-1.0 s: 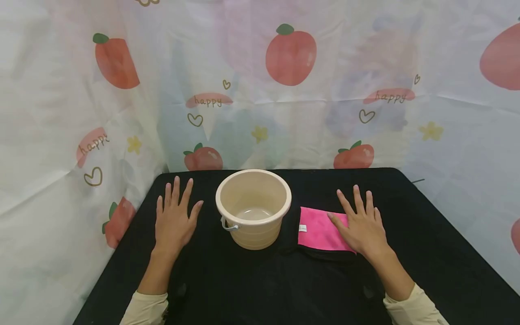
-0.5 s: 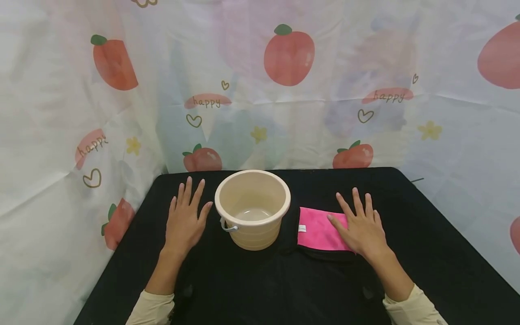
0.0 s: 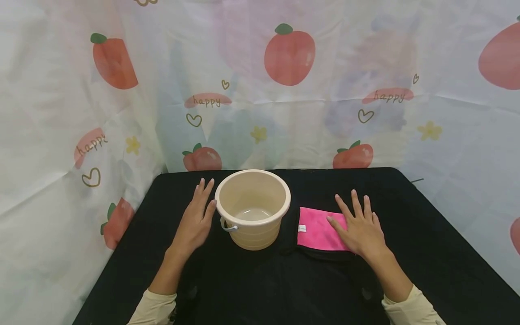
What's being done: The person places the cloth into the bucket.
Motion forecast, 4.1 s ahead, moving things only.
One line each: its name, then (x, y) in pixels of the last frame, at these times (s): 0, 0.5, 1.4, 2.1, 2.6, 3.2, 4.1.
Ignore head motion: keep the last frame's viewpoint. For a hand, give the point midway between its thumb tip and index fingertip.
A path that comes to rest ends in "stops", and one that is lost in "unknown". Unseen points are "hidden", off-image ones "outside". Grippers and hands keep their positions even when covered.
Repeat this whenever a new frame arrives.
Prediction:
left hand: (224, 191) (231, 193) (234, 194) (234, 187) (236, 191) stops
right hand: (342, 207) (341, 211) (339, 216) (341, 218) (341, 220) (341, 220) (341, 210)

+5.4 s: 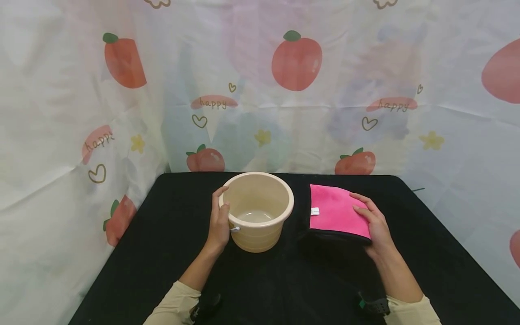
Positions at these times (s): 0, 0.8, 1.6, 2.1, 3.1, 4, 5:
pink cloth with black trim: (339, 214) (346, 186) (317, 178) (299, 184) (273, 197) (269, 198) (253, 207)
right hand: (361, 197) (373, 169) (342, 161) (323, 166) (296, 181) (287, 184) (286, 187)

